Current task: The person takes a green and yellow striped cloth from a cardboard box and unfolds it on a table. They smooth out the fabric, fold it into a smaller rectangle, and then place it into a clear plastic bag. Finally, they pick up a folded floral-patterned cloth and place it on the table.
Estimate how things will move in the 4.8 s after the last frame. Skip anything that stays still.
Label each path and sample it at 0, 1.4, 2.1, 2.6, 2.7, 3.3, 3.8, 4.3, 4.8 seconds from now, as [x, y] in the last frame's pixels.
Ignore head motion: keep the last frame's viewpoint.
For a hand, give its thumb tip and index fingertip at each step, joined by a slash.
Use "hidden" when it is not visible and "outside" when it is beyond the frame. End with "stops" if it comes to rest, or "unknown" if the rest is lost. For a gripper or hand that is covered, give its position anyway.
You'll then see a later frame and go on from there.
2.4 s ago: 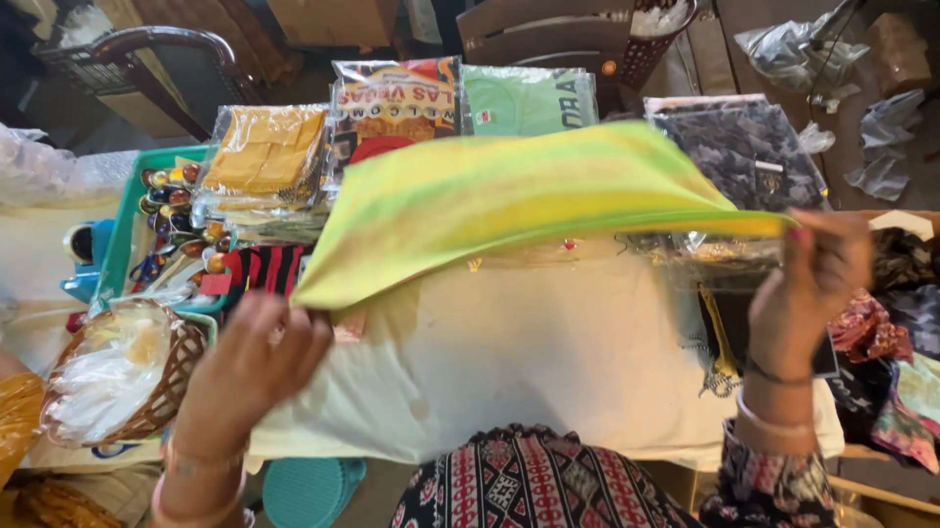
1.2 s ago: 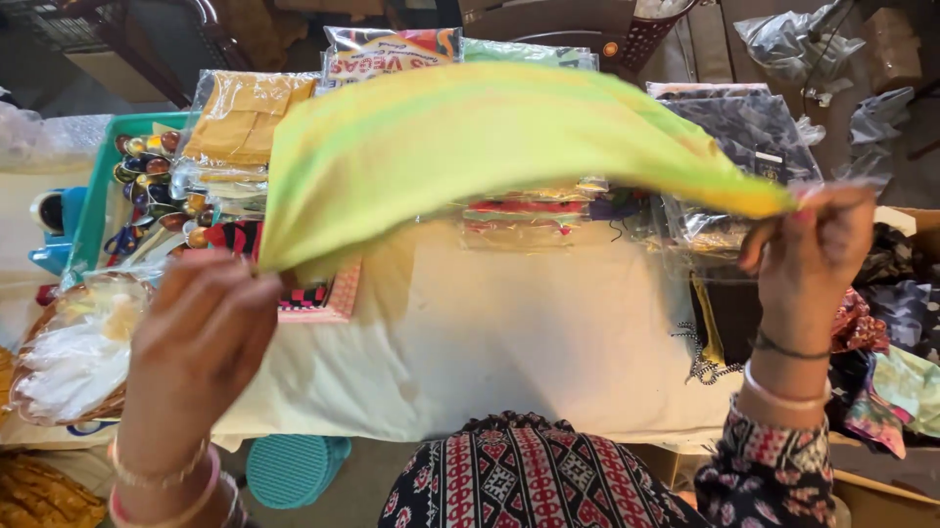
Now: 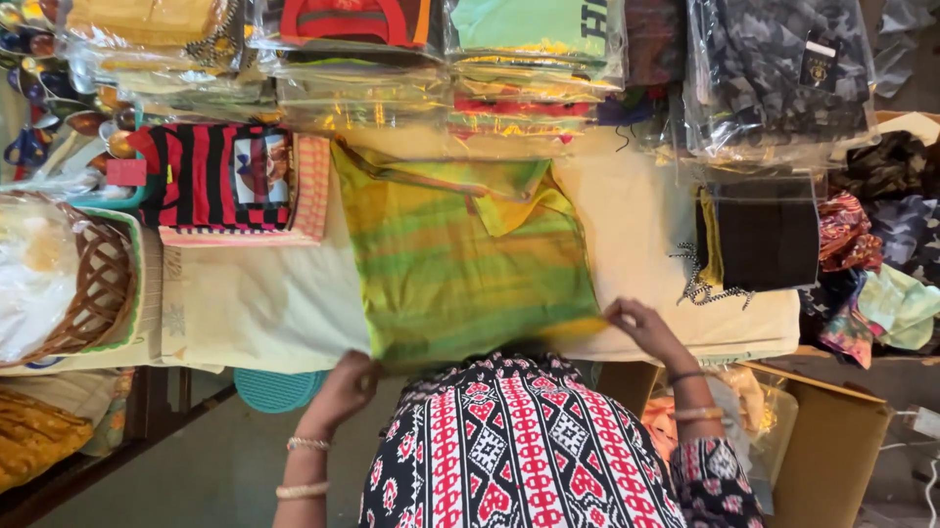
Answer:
green and yellow striped cloth: [467, 261] [456, 229] [460, 231] [460, 228] [461, 231] [462, 235] [455, 200] [468, 205] [464, 208]
left hand: [372, 379]/[378, 374] [369, 296]/[366, 274] [438, 240]/[434, 221] [403, 271]/[384, 243] [399, 280]/[378, 247] [379, 282]/[374, 259] [363, 180]/[339, 162] [375, 268]/[355, 264] [368, 268]/[365, 272]
right hand: [608, 321]/[607, 318] [575, 249]/[579, 238] [519, 212]/[519, 186] [563, 229]/[567, 217] [545, 251]/[549, 226] [554, 243]/[561, 230] [546, 140]/[556, 131] [575, 223]/[603, 198] [574, 256]/[574, 228]

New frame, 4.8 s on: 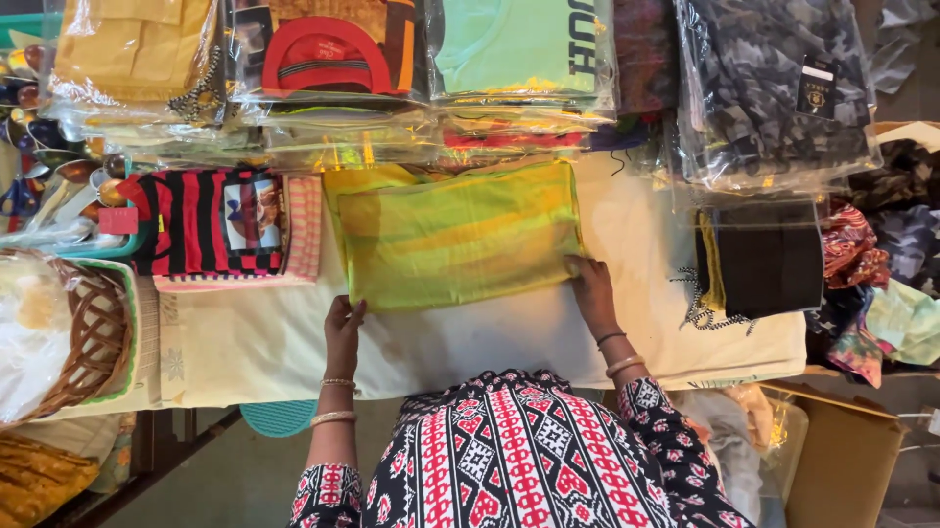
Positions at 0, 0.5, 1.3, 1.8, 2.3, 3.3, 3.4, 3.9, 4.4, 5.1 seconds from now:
green and yellow striped cloth: [458, 238] [477, 293] [478, 297] [476, 293] [476, 292] [464, 285] [462, 286] [474, 288] [474, 285] [472, 264]
left hand: [364, 301]/[361, 305] [377, 375]/[368, 374] [429, 305]/[412, 268] [431, 289]/[427, 274] [481, 266]/[498, 263] [514, 240]/[521, 220] [492, 274]/[498, 254] [405, 282]/[391, 244] [383, 269]/[376, 251] [447, 288]/[432, 258]
right hand: [572, 281]/[571, 254] [597, 338]/[587, 322] [541, 273]/[537, 236] [556, 308]/[556, 300] [549, 311]/[545, 305] [546, 268]/[546, 256] [547, 267]/[545, 255] [562, 242]/[550, 229] [562, 241]/[545, 225] [560, 200]/[557, 187]

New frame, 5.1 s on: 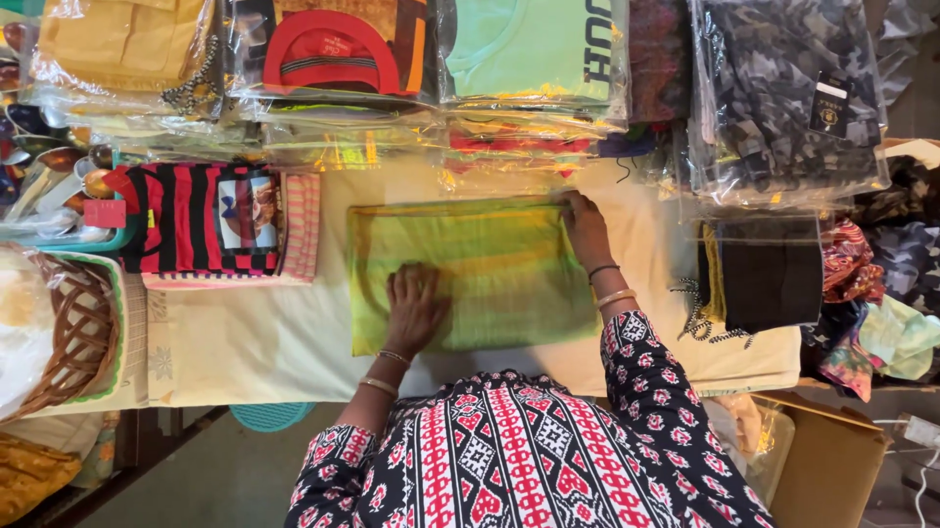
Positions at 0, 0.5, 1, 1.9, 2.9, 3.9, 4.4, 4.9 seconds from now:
left hand: [447, 299]/[433, 268] [450, 302]/[431, 264] [449, 300]/[428, 262] [445, 279]/[426, 247] [444, 277]/[430, 239] [393, 279]/[363, 256] [384, 280]/[362, 279] [363, 283]/[344, 260]
right hand: [564, 213]/[562, 199] [487, 287]/[481, 270] [538, 260]/[551, 230] [549, 220]/[569, 191] [579, 208]/[585, 192] [536, 267]/[557, 235] [569, 254]/[610, 236] [594, 263]/[609, 250]

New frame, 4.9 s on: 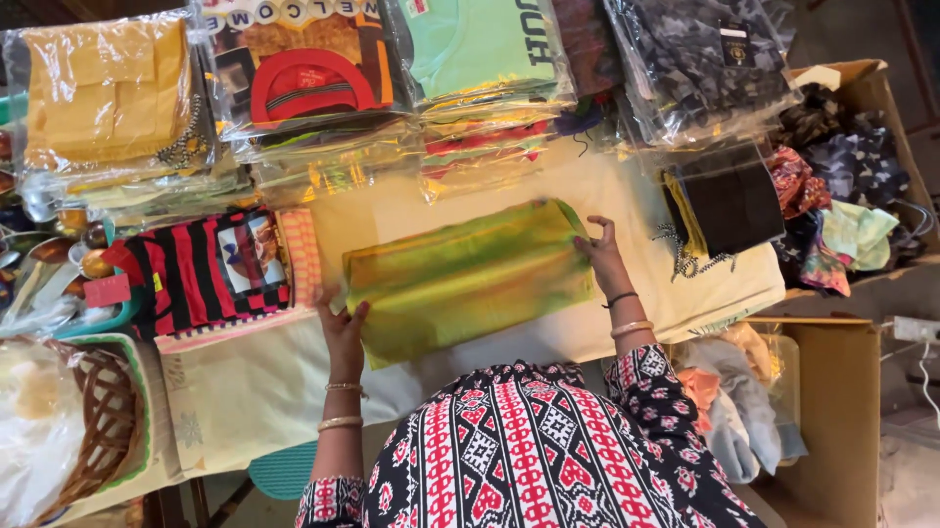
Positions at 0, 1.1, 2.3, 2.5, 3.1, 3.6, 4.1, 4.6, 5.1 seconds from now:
green and yellow striped cloth: [470, 279] [468, 247] [466, 252] [468, 251] [460, 249] [412, 256] stops
left hand: [366, 305]/[342, 288] [371, 302]/[371, 291] [473, 282]/[474, 252] [473, 282]/[474, 252] [473, 283]/[474, 253] [472, 302]/[470, 292] [471, 307]/[462, 302] [394, 265]/[376, 243] [382, 247]/[368, 232]
right hand: [574, 238]/[584, 224] [579, 255]/[575, 244] [542, 234]/[550, 207] [593, 219]/[613, 201] [536, 238]/[544, 228] [388, 278]/[386, 254] [443, 255]/[445, 234] [449, 260]/[457, 228] [447, 266]/[450, 242]

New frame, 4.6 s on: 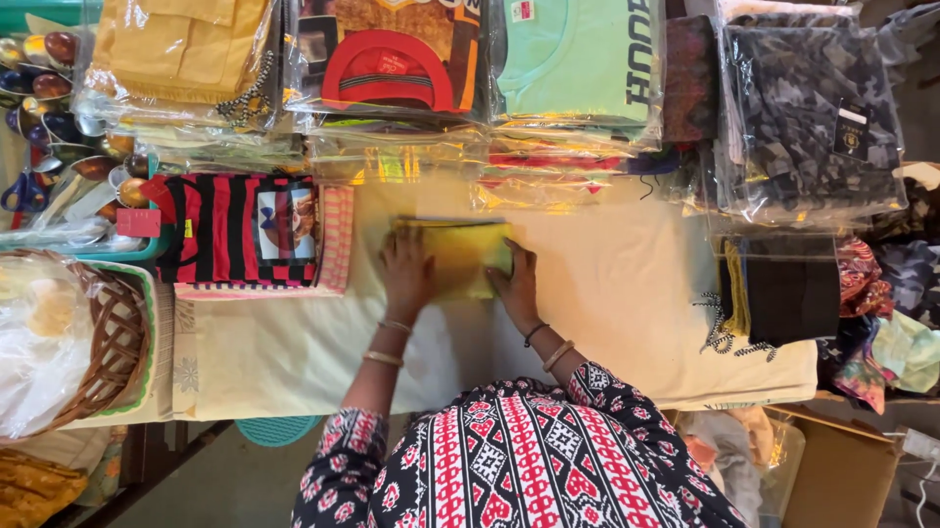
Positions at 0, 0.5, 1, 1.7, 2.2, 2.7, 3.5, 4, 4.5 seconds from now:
green and yellow striped cloth: [452, 261] [461, 260] [467, 259] [524, 284] [609, 282] [800, 60] outside [770, 8] [767, 21]
left hand: [435, 261]/[424, 234] [425, 237]/[416, 218] [428, 258]/[386, 247] [471, 271]/[463, 246] [533, 246]/[521, 238] [712, 8]/outside [701, 26]/outside [652, 66]/outside [629, 72]/outside
right hand: [491, 269]/[508, 238] [488, 274]/[497, 251] [489, 282]/[488, 257] [546, 287]/[549, 261] [607, 298]/[606, 274] [702, 153]/[731, 118] [662, 117]/[706, 76] [660, 118]/[704, 77] [654, 117]/[706, 82]

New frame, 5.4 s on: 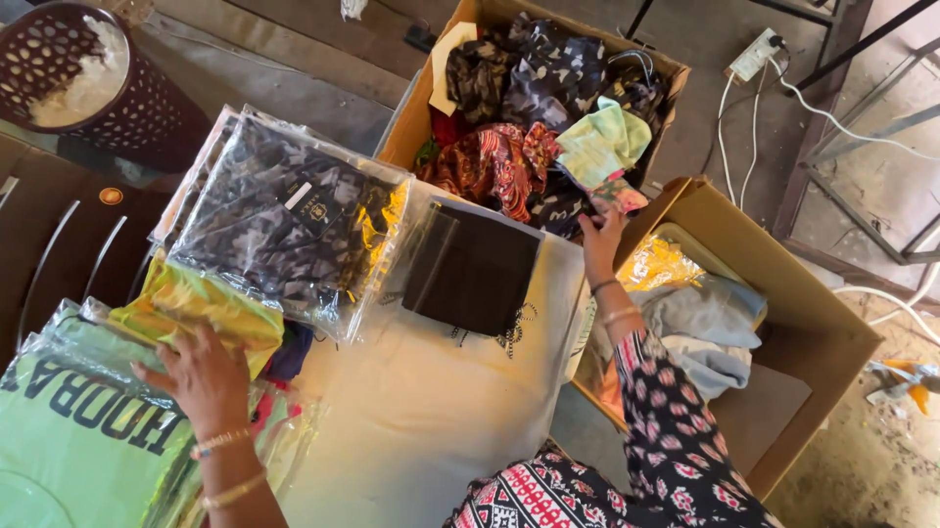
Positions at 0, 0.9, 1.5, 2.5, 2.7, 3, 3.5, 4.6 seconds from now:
pink floral cloth: [618, 197] [455, 366] [384, 353] [384, 464] [344, 452] [296, 480] [346, 455] [366, 421]
pale green cloth: [604, 142] [392, 385] outside outside outside outside stops
left hand: [249, 352]/[204, 324] [400, 411]/[354, 378] outside/[243, 513] outside outside outside outside outside
right hand: [582, 214]/[594, 204] [449, 346]/[436, 337] [412, 360]/[410, 355] outside [301, 488]/[292, 488] [311, 458]/[299, 460] [418, 436]/[409, 437] [343, 429]/[323, 419]

